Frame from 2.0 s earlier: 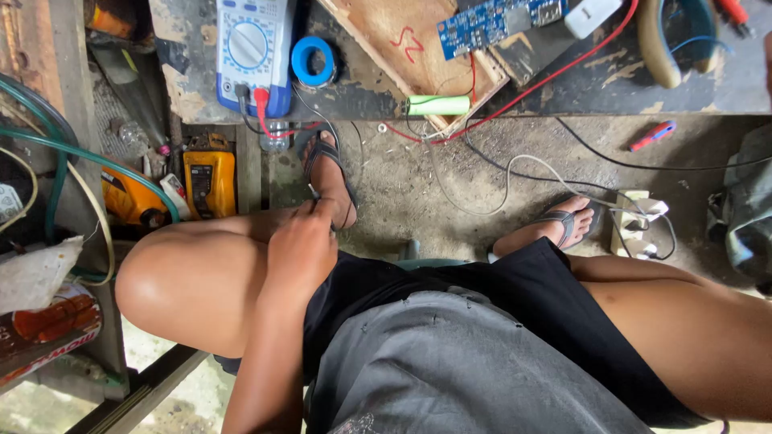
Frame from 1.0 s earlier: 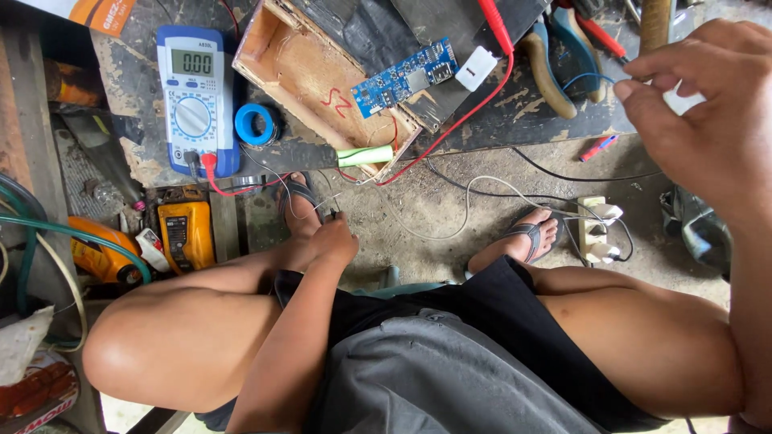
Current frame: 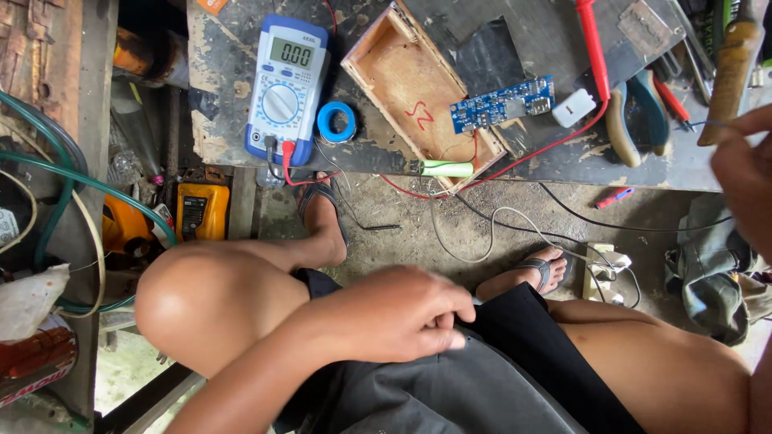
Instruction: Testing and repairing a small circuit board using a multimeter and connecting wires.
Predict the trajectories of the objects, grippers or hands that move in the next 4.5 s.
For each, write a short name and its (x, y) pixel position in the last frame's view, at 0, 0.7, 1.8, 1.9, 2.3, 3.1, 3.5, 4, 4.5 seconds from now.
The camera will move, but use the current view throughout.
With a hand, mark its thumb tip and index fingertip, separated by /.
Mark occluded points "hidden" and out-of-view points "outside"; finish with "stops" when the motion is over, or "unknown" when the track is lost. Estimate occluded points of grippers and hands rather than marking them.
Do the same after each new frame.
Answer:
short blue wire: (707, 122) (528, 110) (516, 111) (506, 112) (500, 107) (517, 102) (516, 106) (511, 117) (505, 118)
left hand: (459, 338)/(465, 322) (506, 118)/(512, 109) (492, 128)/(493, 120) (491, 127)/(488, 116) (461, 126)/(466, 108) (487, 111)/(471, 120) (486, 100)/(482, 90) (482, 117)/(500, 112) (484, 118)/(485, 119)
right hand: (719, 129)/(719, 139) (535, 109)/(547, 115) (536, 110)/(539, 110) (531, 112)/(537, 110) (529, 101)/(530, 107) (539, 104)/(553, 100) (534, 105)/(541, 106) (525, 117)/(534, 116) (524, 114)/(524, 118)

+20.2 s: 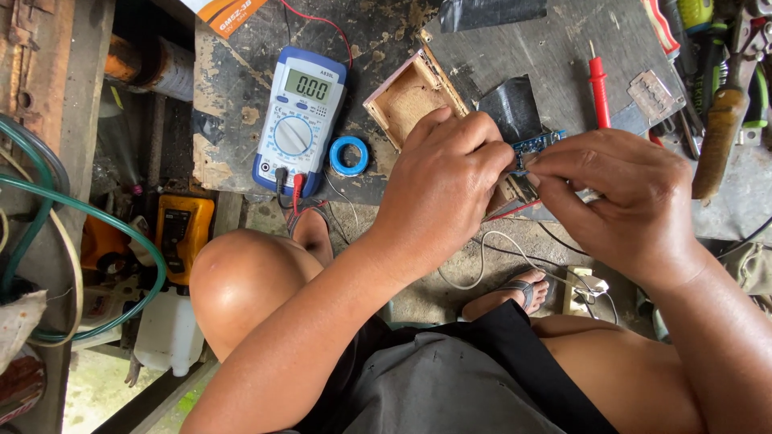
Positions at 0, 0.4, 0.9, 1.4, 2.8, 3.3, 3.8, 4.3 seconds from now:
short blue wire: (520, 171) (520, 173) (523, 169) (524, 170) (516, 185) (543, 173) (532, 154) (532, 166)
left hand: (490, 170)/(493, 176) (486, 170)/(493, 178) (490, 167)/(496, 174) (493, 166)/(493, 175) (496, 175)/(505, 173) (515, 183)/(510, 159) (496, 180)/(501, 158) (518, 182)/(516, 158)
right hand: (540, 162)/(531, 170) (537, 163)/(529, 164) (542, 159)/(537, 165) (546, 163)/(542, 166) (527, 189)/(530, 193) (589, 154)/(590, 163) (582, 151)/(571, 149) (566, 154)/(557, 150)

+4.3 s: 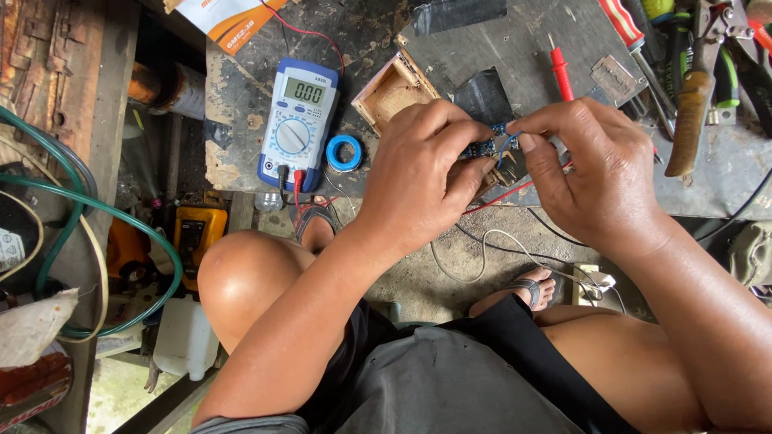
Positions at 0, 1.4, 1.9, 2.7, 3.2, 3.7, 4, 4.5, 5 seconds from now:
left hand: (488, 160)/(485, 138) (484, 148)/(478, 140) (480, 150)/(472, 147) (481, 147)/(479, 153) (481, 153)/(483, 153) (482, 148)/(470, 147) (477, 147)/(468, 148) (474, 148)/(469, 150) (481, 148)/(473, 148)
right hand: (528, 131)/(521, 128) (509, 145)/(513, 152) (517, 147)/(518, 146) (519, 145)/(515, 155) (509, 146)/(503, 153) (505, 143)/(501, 150) (506, 141)/(500, 147) (503, 149)/(499, 149) (504, 151)/(501, 149)

